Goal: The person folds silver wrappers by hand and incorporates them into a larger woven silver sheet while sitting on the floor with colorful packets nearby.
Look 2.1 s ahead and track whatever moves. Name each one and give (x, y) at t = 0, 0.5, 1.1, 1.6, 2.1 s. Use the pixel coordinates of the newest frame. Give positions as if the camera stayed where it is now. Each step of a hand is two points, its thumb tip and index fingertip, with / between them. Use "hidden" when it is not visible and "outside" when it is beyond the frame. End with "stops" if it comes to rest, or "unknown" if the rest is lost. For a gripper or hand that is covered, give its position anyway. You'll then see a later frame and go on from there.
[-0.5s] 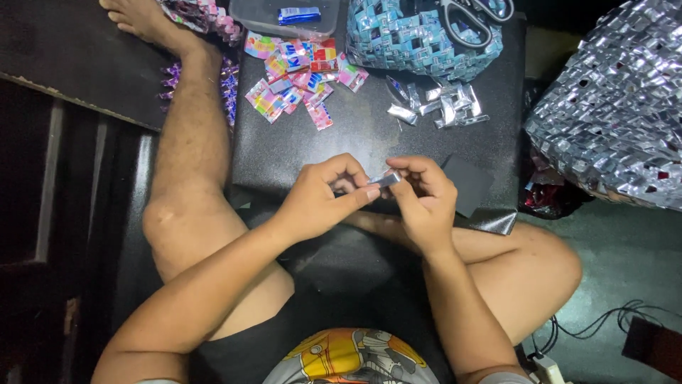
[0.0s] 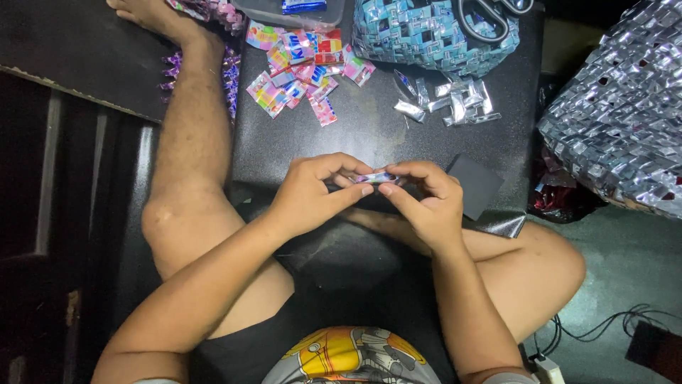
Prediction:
left hand: (362, 190)/(366, 171) (365, 185)/(368, 173) (372, 188)/(370, 177) (361, 180)/(364, 175) (353, 179)/(353, 178)
right hand: (381, 189)/(390, 171) (390, 177)/(389, 161) (392, 171)/(392, 150) (383, 174)/(386, 166) (380, 176)/(383, 165)

